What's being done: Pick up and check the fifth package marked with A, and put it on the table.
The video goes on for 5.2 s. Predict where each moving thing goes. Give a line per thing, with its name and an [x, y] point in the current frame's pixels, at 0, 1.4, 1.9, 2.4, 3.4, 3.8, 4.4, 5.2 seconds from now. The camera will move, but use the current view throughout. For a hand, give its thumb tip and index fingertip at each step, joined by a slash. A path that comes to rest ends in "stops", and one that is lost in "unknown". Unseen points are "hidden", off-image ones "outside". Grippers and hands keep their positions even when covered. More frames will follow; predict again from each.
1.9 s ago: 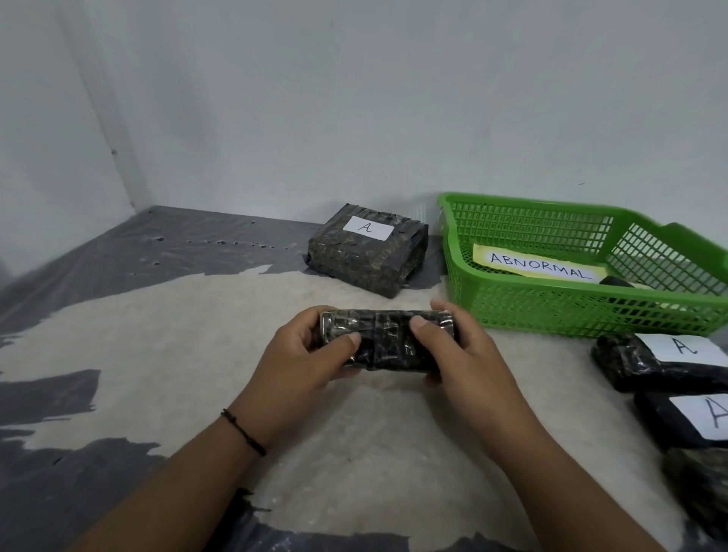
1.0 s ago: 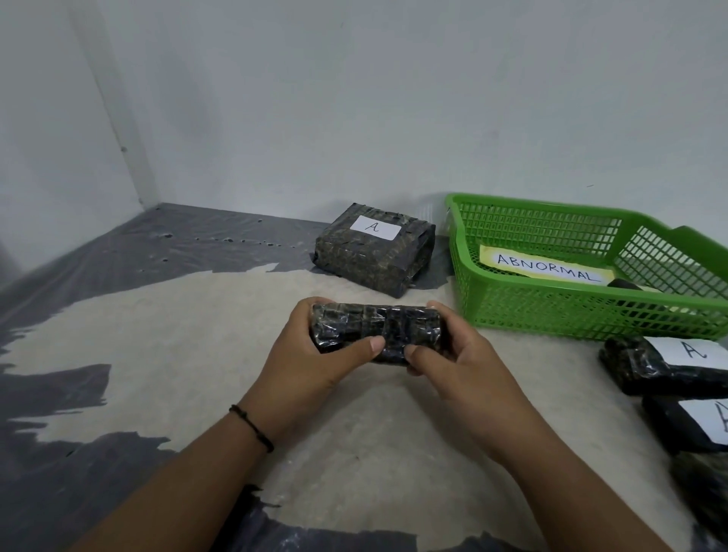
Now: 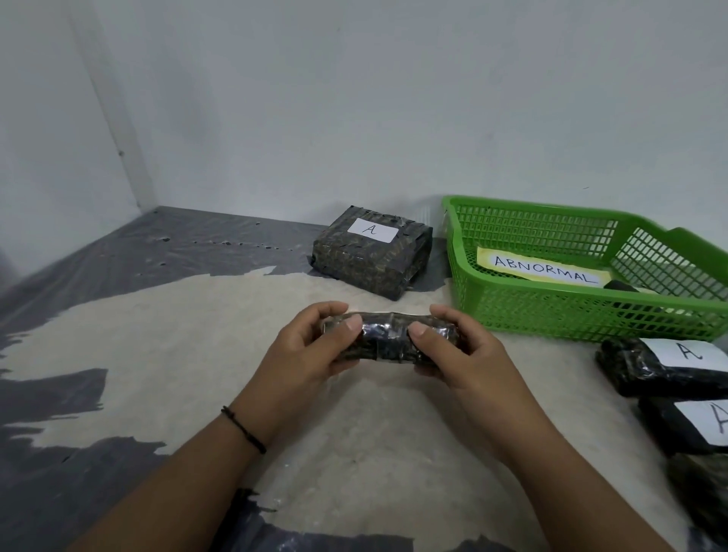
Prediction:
small black wrapped package labeled A: [389, 337] [377, 336] [376, 344] [387, 325] [380, 333] [378, 341] [379, 328] [381, 331]
left hand: [372, 326]/[359, 314] [356, 326]/[353, 320] [376, 342]/[352, 320] [372, 326]/[336, 292] [378, 351]/[369, 302] [372, 350]/[372, 305] [354, 300]/[333, 292] [373, 333]/[395, 312]
right hand: [409, 326]/[419, 309] [407, 337]/[412, 302] [399, 334]/[398, 320] [406, 328]/[421, 295] [386, 344]/[382, 305] [386, 346]/[374, 323] [385, 349]/[385, 307] [380, 359]/[382, 308]

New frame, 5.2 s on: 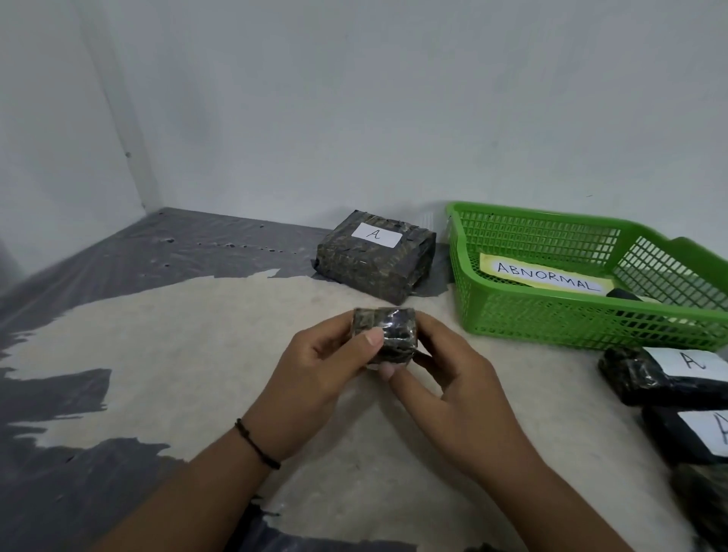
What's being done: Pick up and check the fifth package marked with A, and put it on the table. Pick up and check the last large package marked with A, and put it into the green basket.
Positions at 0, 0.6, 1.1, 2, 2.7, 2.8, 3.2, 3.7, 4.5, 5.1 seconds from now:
small black wrapped package labeled A: [384, 336] [383, 348] [385, 331] [607, 464] outside outside outside outside hidden hidden
large black wrapped square package labeled A: [375, 256] [375, 256] [375, 256] [375, 256] [375, 256] [375, 256] [375, 256] [375, 256] [378, 256] [389, 284]
left hand: [379, 337]/[401, 316] [369, 344]/[395, 327] [374, 324]/[394, 314] [454, 413]/[445, 392] [460, 462]/[461, 426] [459, 461]/[456, 414] [411, 389]/[407, 363] [380, 317]/[371, 299] [360, 245]/[346, 257] [349, 289]/[327, 246]
right hand: [386, 363]/[387, 313] [405, 348]/[386, 319] [400, 334]/[403, 295] outside/[650, 447] outside outside outside/[703, 498] [443, 364]/[441, 349] [443, 354]/[438, 351] [436, 327]/[479, 278]

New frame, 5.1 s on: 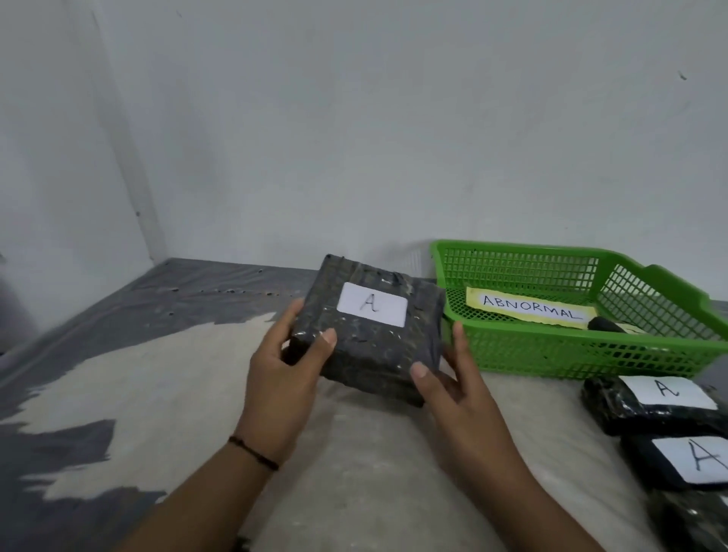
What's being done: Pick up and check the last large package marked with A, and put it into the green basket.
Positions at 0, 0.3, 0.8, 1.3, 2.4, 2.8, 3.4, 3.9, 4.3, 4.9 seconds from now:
large black wrapped square package labeled A: [369, 328] [365, 345] [370, 368] [372, 376] [391, 381] [376, 372] [361, 364] [379, 382] [374, 382] [378, 365]
left hand: [330, 335]/[310, 297] [334, 363]/[308, 328] [336, 382]/[318, 320] [348, 378]/[321, 332] [349, 383]/[330, 349] [337, 373]/[310, 323] [319, 362]/[314, 332] [353, 383]/[338, 354] [340, 371]/[334, 357] [331, 350]/[334, 332]
right hand: [409, 369]/[452, 318] [404, 382]/[419, 330] [402, 392]/[448, 315] [397, 394]/[433, 327] [420, 365]/[436, 336] [403, 393]/[437, 321] [391, 398]/[408, 338] [416, 379]/[419, 363] [413, 383]/[415, 364] [400, 382]/[426, 337]

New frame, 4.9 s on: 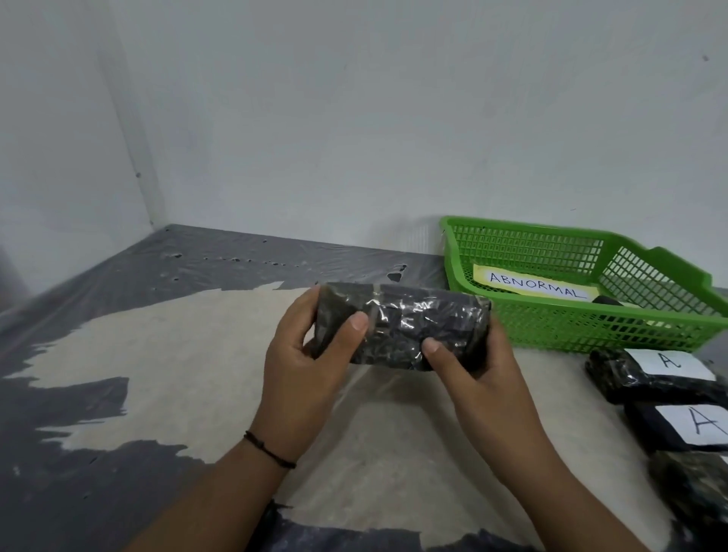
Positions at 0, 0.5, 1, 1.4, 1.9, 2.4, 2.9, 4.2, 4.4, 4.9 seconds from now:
large black wrapped square package labeled A: [402, 327] [374, 319] [395, 340] [408, 333] [403, 329] [385, 330] [399, 327] [396, 332] [408, 326] [362, 312]
left hand: [362, 307]/[359, 293] [328, 311]/[332, 301] [363, 339]/[342, 283] [368, 336]/[357, 287] [321, 305]/[326, 283] [377, 319]/[334, 286] [364, 323]/[345, 294] [353, 334]/[346, 275] [362, 341]/[353, 282] [316, 279]/[315, 282]
right hand: [425, 343]/[448, 302] [436, 329]/[463, 283] [424, 356]/[452, 294] [409, 364]/[458, 292] [408, 354]/[469, 279] [400, 354]/[433, 310] [417, 342]/[451, 317] [413, 357]/[435, 322] [410, 361]/[457, 298] [430, 337]/[458, 284]

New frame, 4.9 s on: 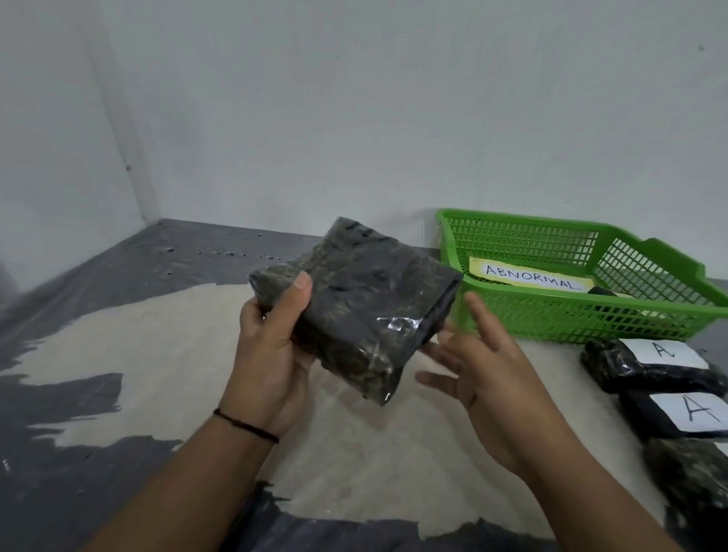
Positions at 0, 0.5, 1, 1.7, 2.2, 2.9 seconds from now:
large black wrapped square package labeled A: [358, 305] [406, 332] [399, 355] [360, 337] [434, 243] [514, 261]
left hand: [312, 271]/[311, 275] [357, 339]/[369, 327] [358, 330]/[357, 307] [322, 322]/[341, 315] [347, 304]/[344, 287] [368, 353]/[350, 313]
right hand: [427, 329]/[455, 276] [435, 341]/[444, 303] [433, 338]/[442, 302] [429, 361]/[409, 289] [471, 277]/[500, 227] [540, 256]/[552, 270]

